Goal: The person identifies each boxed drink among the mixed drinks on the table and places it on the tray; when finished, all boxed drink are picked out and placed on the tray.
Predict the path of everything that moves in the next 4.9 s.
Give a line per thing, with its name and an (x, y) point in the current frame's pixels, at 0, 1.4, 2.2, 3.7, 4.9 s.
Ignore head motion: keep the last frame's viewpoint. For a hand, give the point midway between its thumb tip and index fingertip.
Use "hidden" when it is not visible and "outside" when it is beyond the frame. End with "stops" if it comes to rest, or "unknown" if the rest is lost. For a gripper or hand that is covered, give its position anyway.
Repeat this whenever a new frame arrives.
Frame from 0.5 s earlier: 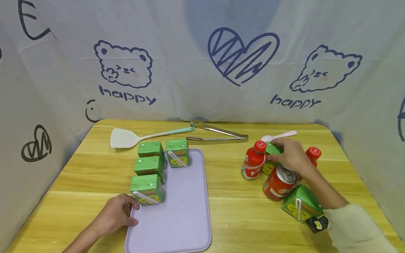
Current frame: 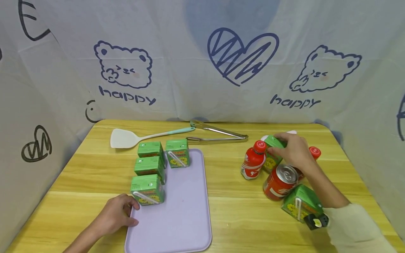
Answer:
green drink carton: (273, 153) (286, 124) (247, 138) (179, 171) (177, 171)
right hand: (266, 142) (282, 111) (240, 128) (173, 162) (218, 175)

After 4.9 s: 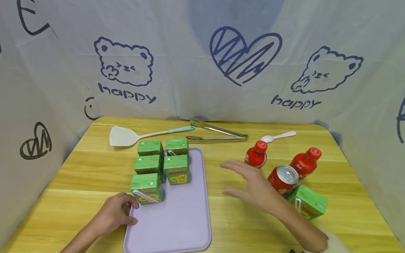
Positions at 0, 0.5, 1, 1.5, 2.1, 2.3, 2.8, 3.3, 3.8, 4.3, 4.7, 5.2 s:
green drink carton: (306, 202) (306, 202) (306, 202) (305, 204) (303, 207) (301, 208) (287, 210) (261, 205) (226, 195) (191, 191) (179, 189) hidden
right hand: (219, 175) (270, 184) (295, 189) (301, 197) (300, 198) (297, 200) (282, 203) (256, 197) (222, 188) (191, 182) (178, 180) unknown

